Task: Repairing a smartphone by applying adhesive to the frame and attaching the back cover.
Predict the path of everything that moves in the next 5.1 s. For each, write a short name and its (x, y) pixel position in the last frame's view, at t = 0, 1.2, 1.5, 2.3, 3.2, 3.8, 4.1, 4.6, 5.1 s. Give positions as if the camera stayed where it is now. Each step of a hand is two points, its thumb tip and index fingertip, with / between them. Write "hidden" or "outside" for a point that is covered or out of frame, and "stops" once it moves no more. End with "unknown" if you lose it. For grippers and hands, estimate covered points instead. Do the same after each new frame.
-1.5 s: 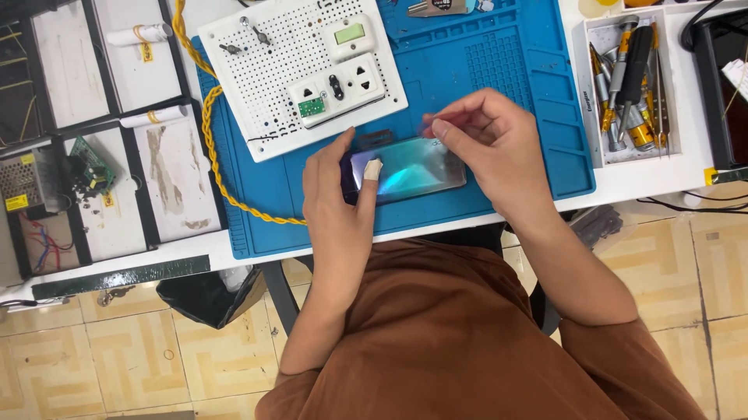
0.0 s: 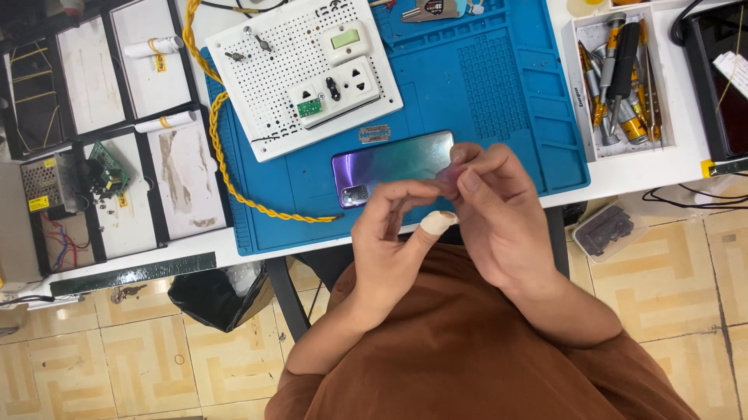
translucent purple plastic pry pick: (450, 178) hidden hidden (396, 259) (397, 253) (395, 264) hidden hidden hidden
left hand: (444, 215)/(430, 189) (409, 234)/(393, 241) (398, 246)/(398, 245) (382, 267)/(380, 264) (385, 265)/(379, 262) (385, 276)/(383, 269) (379, 269)/(378, 267) (388, 276)/(388, 275) (393, 260)/(393, 255)
right hand: (468, 177)/(472, 179) (414, 229)/(423, 235) (419, 236)/(419, 244) (429, 240)/(406, 241) (415, 242)/(407, 239) (406, 256)/(396, 263) (408, 250)/(397, 253) (403, 270)/(403, 279) (409, 242)/(406, 247)

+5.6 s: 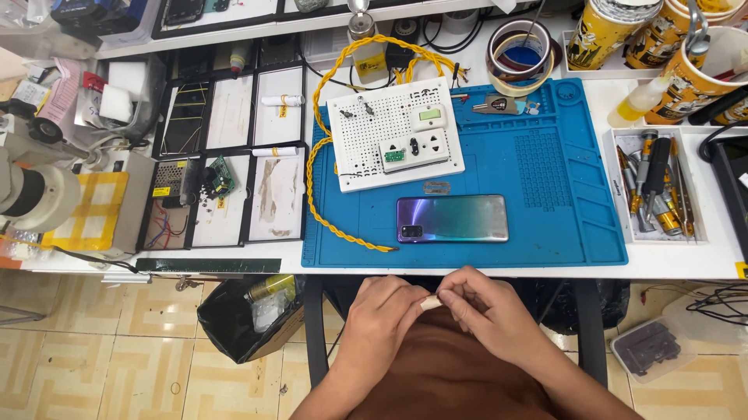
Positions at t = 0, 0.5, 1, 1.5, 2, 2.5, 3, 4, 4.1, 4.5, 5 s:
purple-teal smartphone: (452, 218) (452, 218) (452, 218) (452, 218) (452, 218) (459, 228) (457, 249) (467, 254) (467, 255) (467, 256) (466, 250)
translucent purple plastic pry pick: hidden hidden (436, 289) (447, 285) (545, 195) (526, 178) (477, 252) hidden hidden hidden (520, 209)
double-edge razor blade: (437, 187) (437, 187) (437, 187) (437, 187) (437, 187) (437, 187) (437, 187) (437, 187) (438, 190) (435, 195) (473, 225)
left hand: (428, 300)/(425, 295) (430, 297)/(430, 293) (426, 288)/(424, 287) (437, 284)/(436, 276) (434, 240)/(410, 192) (434, 242)/(416, 210) (425, 262)/(434, 253) (433, 259)/(436, 253) (434, 260)/(436, 253) (433, 261)/(437, 253) (434, 255)/(431, 236)
right hand: (444, 295)/(441, 299) (450, 290)/(441, 291) (479, 266)/(470, 265) (456, 282)/(448, 271) (547, 191)/(546, 168) (528, 171)/(525, 170) (474, 244)/(480, 239) (454, 203)/(454, 181) (448, 205)/(451, 182) (447, 204)/(451, 189) (482, 227)/(488, 224)

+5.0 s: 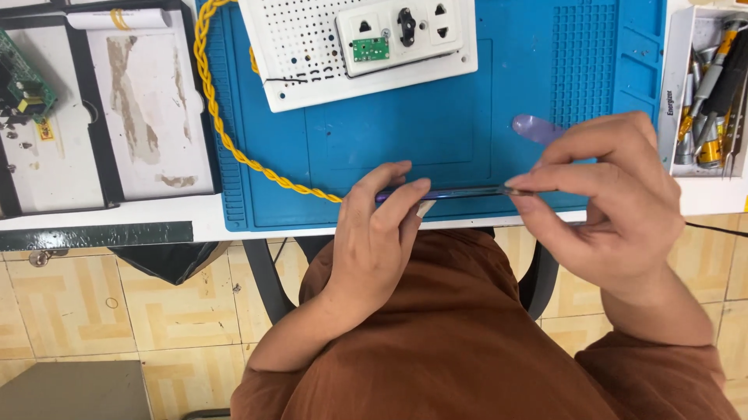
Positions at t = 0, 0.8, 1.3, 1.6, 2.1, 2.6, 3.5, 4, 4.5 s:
double-edge razor blade: (510, 190) (454, 197) (452, 195) (444, 186) (455, 183) (456, 192) (446, 195) stops
left hand: (421, 200)/(424, 183) (420, 195)/(425, 169) (421, 195)/(425, 169) (429, 204)/(425, 170) (444, 186)/(439, 176) (447, 212)/(434, 177) (438, 198)/(433, 192) stops
right hand: (510, 181)/(521, 178) (471, 191)/(463, 190) (470, 189)/(461, 184) (469, 184)/(459, 176) (467, 190)/(468, 173) (479, 189)/(473, 184) (451, 194)/(462, 188) (556, 131)/(563, 115) (554, 124)/(567, 118)

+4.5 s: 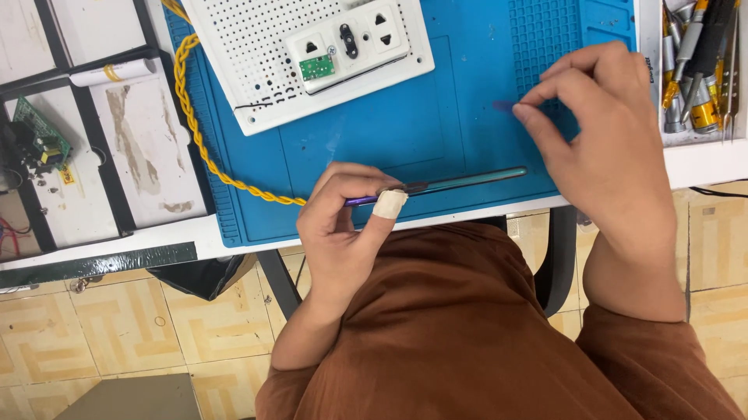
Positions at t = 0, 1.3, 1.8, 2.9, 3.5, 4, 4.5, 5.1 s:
purple-teal smartphone: (432, 187) (430, 188) (425, 185) (423, 183) (415, 185) (414, 186) (430, 190) (413, 189)
translucent purple plastic pry pick: (508, 107) (479, 202) (466, 197) (460, 201) (434, 183) (419, 187) (404, 181) (394, 179)
double-edge razor blade: (409, 188) (415, 184) (411, 179) (411, 178) (390, 172) (392, 171) (373, 173) (392, 171)
left hand: (400, 193)/(391, 195) (403, 193)/(394, 192) (402, 188)/(392, 188) (399, 186)/(392, 186) (377, 183)/(375, 176) (377, 183)/(374, 178) (374, 180)/(369, 184) (370, 174)/(368, 179)
right hand: (520, 109)/(532, 101) (463, 192)/(469, 187) (444, 177)/(455, 179) (432, 178)/(437, 174) (427, 183)/(436, 130) (413, 185)/(414, 130) (424, 203)/(407, 154) (409, 169)/(406, 170)

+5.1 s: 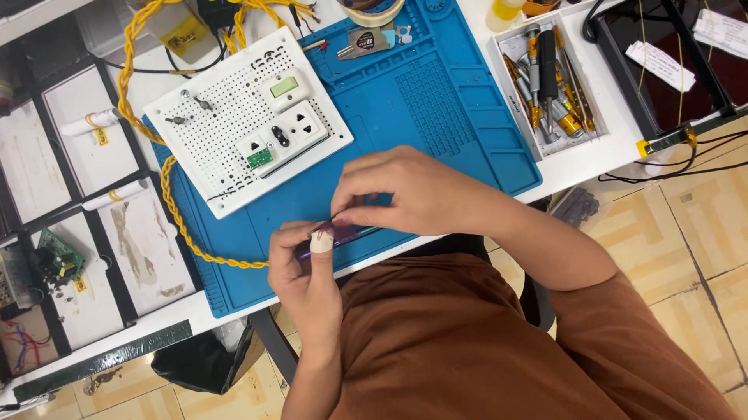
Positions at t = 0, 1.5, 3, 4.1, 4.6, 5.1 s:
purple-teal smartphone: (356, 234) (325, 226) (319, 206) (313, 205) (304, 207) (298, 217)
translucent purple plastic pry pick: (344, 231) (369, 184) (376, 188) (379, 192) (365, 190) (354, 195)
left hand: (319, 230)/(319, 235) (327, 220)/(263, 198) (323, 187)/(309, 180) (317, 181)/(307, 169) (277, 189)/(276, 173) (253, 201)/(258, 186)
right hand: (340, 219)/(336, 220) (385, 225)/(377, 211) (363, 183)/(365, 177) (367, 192)/(368, 186) (444, 94)/(449, 76) outside

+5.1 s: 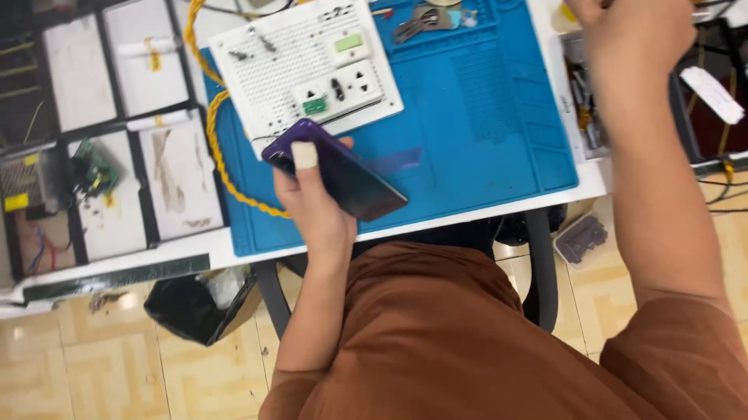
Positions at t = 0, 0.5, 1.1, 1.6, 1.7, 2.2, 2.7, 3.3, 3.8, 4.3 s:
purple-teal smartphone: (337, 171) (324, 172) (321, 174) (326, 176) (325, 177) (326, 175) (333, 173) stops
squeeze bottle with yellow band: (569, 12) (527, 176) (419, 211) (429, 205) (429, 204) (545, 82) (565, 6) (535, 25) stops
left hand: (300, 145)/(304, 135) (276, 147)/(293, 135) (280, 152)/(289, 137) (284, 155)/(291, 138) (284, 155)/(293, 139) (281, 153)/(290, 141) (291, 151)/(294, 137) (302, 147)/(310, 135) (305, 149)/(303, 133) (304, 147)/(306, 141)
right hand: outside (518, 176)/(536, 147) (407, 226)/(405, 179) (414, 209)/(412, 180) (415, 208)/(412, 180) (526, 96)/(550, 49) outside (381, 175)/(381, 156) (381, 166)/(385, 162) (383, 167)/(387, 164)

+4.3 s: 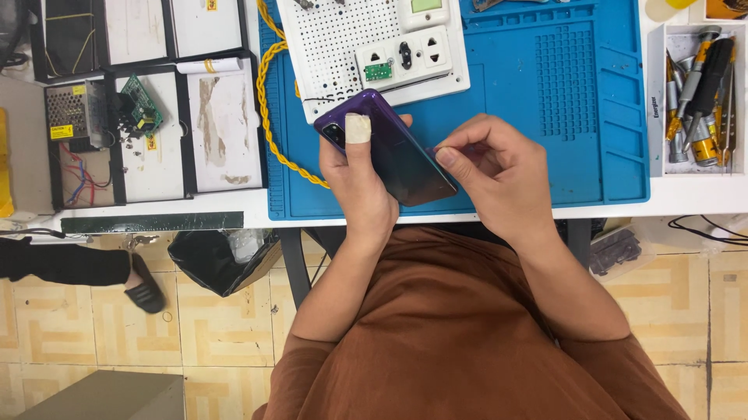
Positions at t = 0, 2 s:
translucent purple plastic pry pick: (450, 153) (460, 135)
left hand: (360, 115)/(361, 108) (367, 105)/(374, 93)
right hand: (439, 148)/(444, 145) (518, 253)/(504, 244)

